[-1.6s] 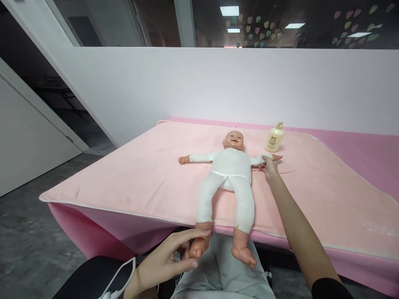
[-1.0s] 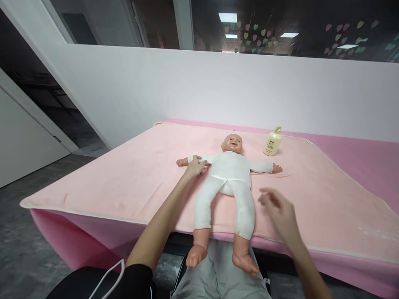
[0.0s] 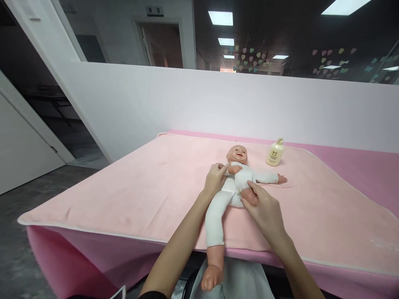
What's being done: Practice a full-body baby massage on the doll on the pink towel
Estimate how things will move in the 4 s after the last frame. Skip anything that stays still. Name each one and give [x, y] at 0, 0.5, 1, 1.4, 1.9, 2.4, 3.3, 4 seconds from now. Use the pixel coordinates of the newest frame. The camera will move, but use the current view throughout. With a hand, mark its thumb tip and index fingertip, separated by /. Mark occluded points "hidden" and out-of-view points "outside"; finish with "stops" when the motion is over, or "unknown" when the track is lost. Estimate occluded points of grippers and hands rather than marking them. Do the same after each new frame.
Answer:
left hand: [225, 174]/[229, 163] [215, 166]/[214, 164] [215, 166]/[212, 165] [224, 173]/[227, 166] [221, 170]/[220, 165] [209, 165]/[207, 165] [215, 167]/[213, 164] [221, 171]/[221, 166]
right hand: [246, 196]/[246, 182] [262, 251]/[259, 230] [256, 248]/[252, 225] [240, 190]/[240, 177] [248, 215]/[251, 198] [261, 250]/[268, 229] [247, 209]/[252, 193] [250, 222]/[255, 205]

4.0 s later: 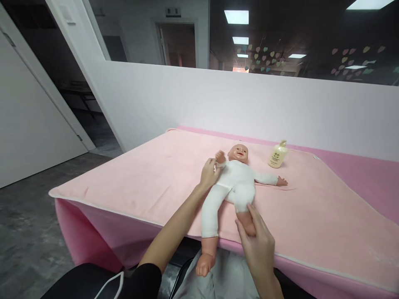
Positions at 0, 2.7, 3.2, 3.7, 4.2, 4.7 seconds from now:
left hand: [220, 167]/[221, 162] [229, 171]/[231, 165] [217, 169]/[215, 163] [200, 162]/[199, 162] [194, 161]/[194, 160] [200, 157]/[200, 161]
right hand: [240, 217]/[247, 202] [257, 193]/[251, 190] [280, 174]/[280, 173] [287, 178]/[284, 176] [286, 175]/[285, 176] [285, 175]/[286, 177]

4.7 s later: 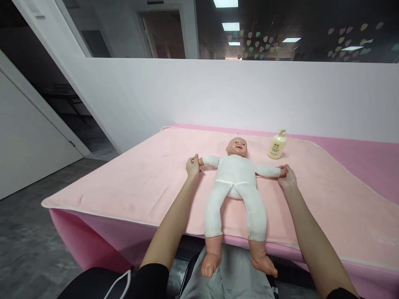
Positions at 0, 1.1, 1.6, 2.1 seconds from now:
left hand: [197, 154]/[198, 159] [188, 157]/[192, 158] [186, 156]/[190, 159] [188, 154]/[184, 152]
right hand: [286, 165]/[287, 168] [295, 164]/[288, 168] [291, 166]/[288, 168] [284, 167]/[284, 168]

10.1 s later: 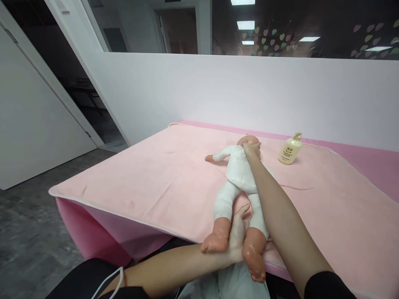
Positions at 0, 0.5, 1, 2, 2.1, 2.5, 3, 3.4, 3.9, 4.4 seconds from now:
right hand: [244, 142]/[260, 144] [248, 143]/[260, 149] [247, 144]/[259, 149] [259, 161]/[257, 160] [262, 164]/[258, 162] [263, 170]/[262, 166] stops

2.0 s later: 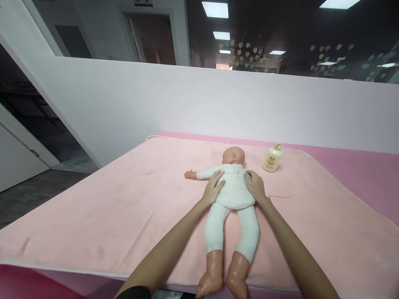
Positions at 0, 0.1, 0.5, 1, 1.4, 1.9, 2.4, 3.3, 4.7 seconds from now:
left hand: [224, 181]/[225, 172] [225, 181]/[225, 172] [225, 185]/[226, 178] [227, 185]/[228, 177] [228, 186]/[229, 178] [237, 199]/[242, 190] [237, 199]/[242, 190] [238, 207]/[243, 190] [232, 188]/[236, 187]
right hand: [247, 174]/[245, 173] [250, 177]/[246, 175] [252, 184]/[250, 179] [249, 182]/[249, 178] [250, 182]/[248, 179] [250, 181]/[247, 180] [251, 182]/[248, 180] [251, 182]/[247, 180] [240, 196]/[238, 190]

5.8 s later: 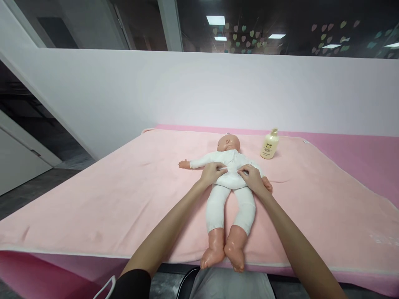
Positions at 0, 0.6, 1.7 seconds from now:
left hand: [227, 170]/[227, 169] [225, 170]/[228, 168] [227, 161]/[228, 160]
right hand: [239, 171]/[238, 174] [235, 164]/[235, 164] [241, 160]/[240, 158]

